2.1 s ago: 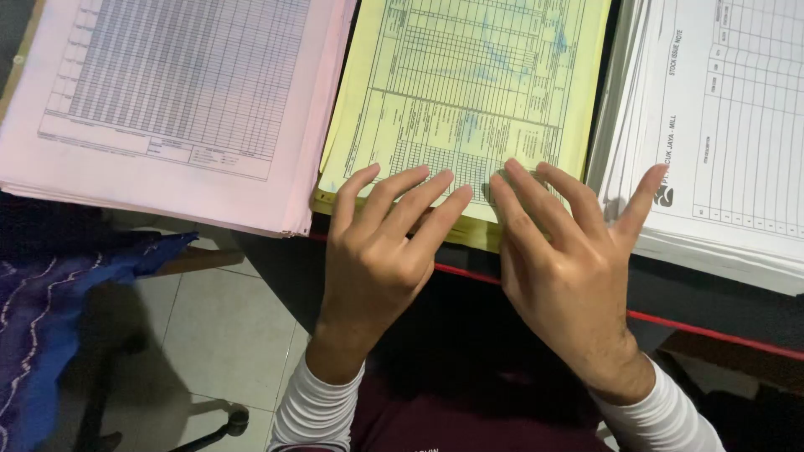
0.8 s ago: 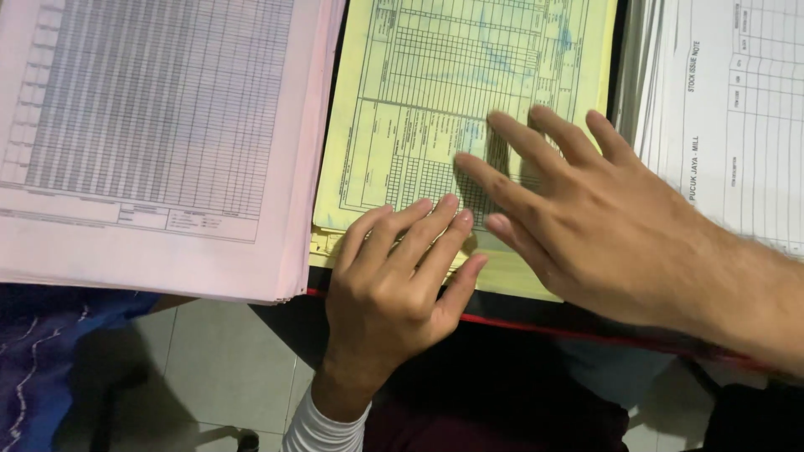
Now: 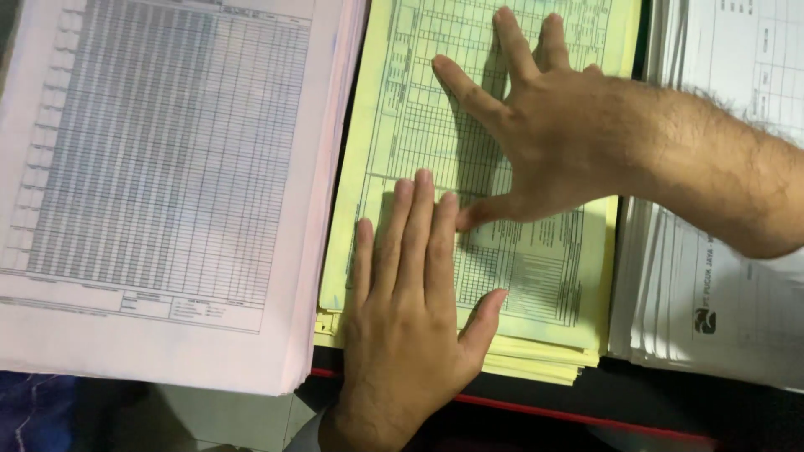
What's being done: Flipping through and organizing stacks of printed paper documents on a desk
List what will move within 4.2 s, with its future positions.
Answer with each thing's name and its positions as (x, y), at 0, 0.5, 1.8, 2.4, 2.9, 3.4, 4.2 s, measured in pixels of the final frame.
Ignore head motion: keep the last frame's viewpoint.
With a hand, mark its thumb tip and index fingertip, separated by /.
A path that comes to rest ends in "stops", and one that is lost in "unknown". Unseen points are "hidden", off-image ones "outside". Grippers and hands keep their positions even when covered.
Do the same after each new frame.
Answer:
left hand: (507, 288)/(448, 193) (510, 288)/(443, 183) (483, 279)/(452, 192) (767, 392)/outside outside outside outside
right hand: (456, 228)/(434, 54) (493, 214)/(450, 1) outside/(506, 337) outside outside outside outside

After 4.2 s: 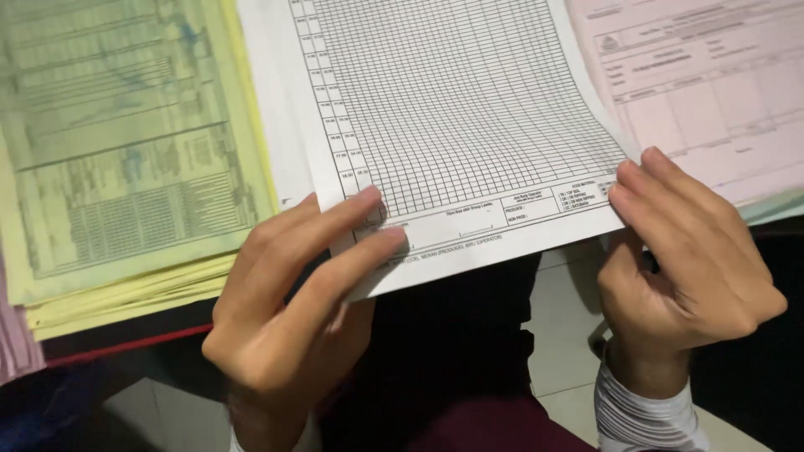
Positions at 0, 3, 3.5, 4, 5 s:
white grid sheet: (446, 107) (397, 22) stops
left hand: (377, 247)/(395, 238) outside unknown
right hand: (653, 213)/(615, 185) (323, 41)/outside (391, 158)/(349, 41) (445, 298)/(383, 148) (503, 257)/(509, 189)

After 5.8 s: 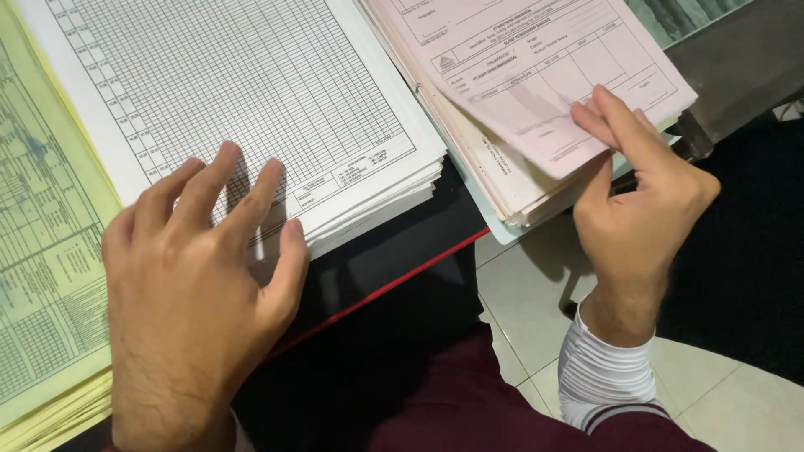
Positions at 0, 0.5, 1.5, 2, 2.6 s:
pink form with two tables: (528, 44) (392, 98) outside outside (46, 330)
left hand: (293, 226)/(277, 167) (432, 270)/(435, 279) outside outside outside
right hand: (604, 143)/(594, 92) (524, 204)/(511, 224) (148, 449)/outside (118, 439)/outside (196, 373)/(187, 389)

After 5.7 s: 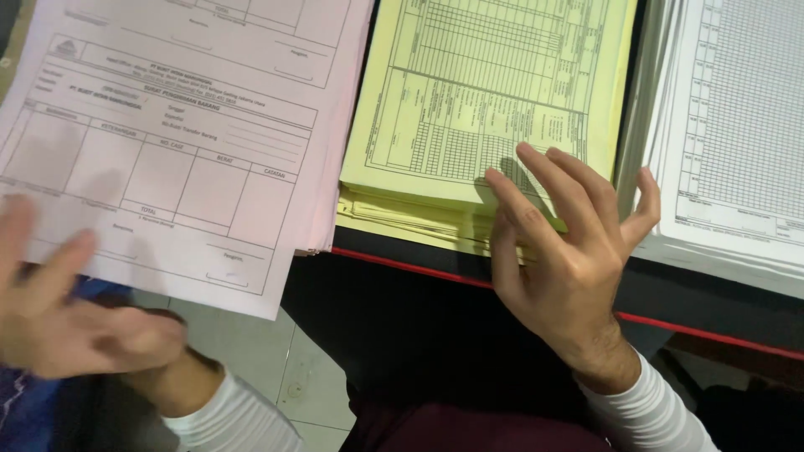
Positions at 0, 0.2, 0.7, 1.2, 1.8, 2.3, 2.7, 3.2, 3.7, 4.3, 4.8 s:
pink form with two tables: (176, 94) (171, 92) (152, 69) (167, 72) stops
left hand: (118, 323)/(88, 239) (232, 283)/(212, 215) (231, 269)/(196, 154) (232, 261)/(216, 166) (227, 250)/(204, 172) (229, 253)/(210, 174) (191, 281)/(166, 173) (268, 186)/(208, 202) (682, 295)/(711, 201) outside outside
right hand: (504, 203)/(490, 177) (475, 209)/(477, 179) (467, 214)/(468, 185) (450, 262)/(432, 209) (139, 125)/(93, 24) (143, 123)/outside (302, 408)/(208, 263) (623, 315)/(610, 240) unknown

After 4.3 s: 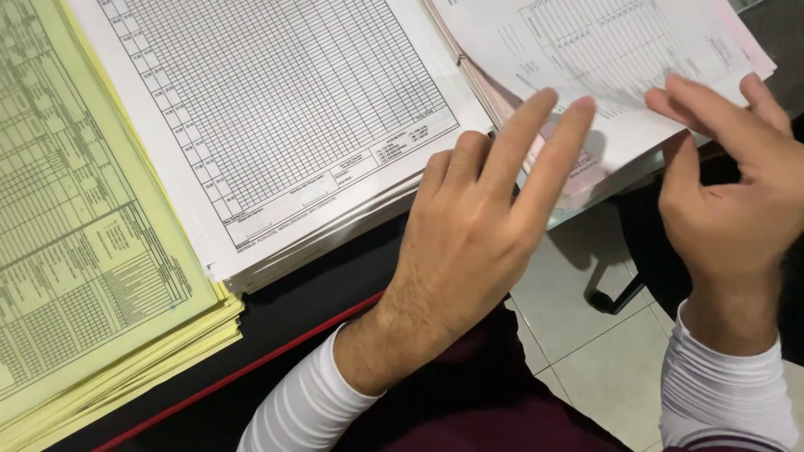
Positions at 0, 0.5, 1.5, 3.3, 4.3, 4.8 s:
white outsider form: (597, 50) (458, 120) (253, 97) (246, 61) stops
left hand: (522, 150)/(584, 106) (474, 266)/(490, 252) (275, 243)/(241, 223) (230, 131)/(228, 130) outside outside
right hand: (697, 135)/(669, 90) (621, 185)/(606, 183) (457, 136)/(411, 110) unknown

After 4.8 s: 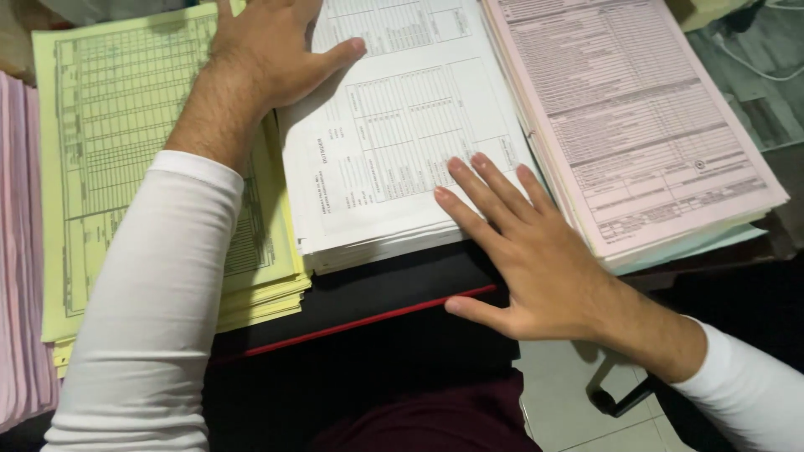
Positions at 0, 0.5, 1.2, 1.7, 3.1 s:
pink checklist form: (622, 107) (622, 107) (605, 91) (557, 116) outside
left hand: (363, 44)/outside (605, 165)/(600, 132) (598, 183)/(641, 157) (546, 150)/(541, 228) outside
right hand: (442, 306)/(435, 190) (456, 302)/(460, 227) (729, 237)/(745, 197) (637, 257)/(627, 258) outside

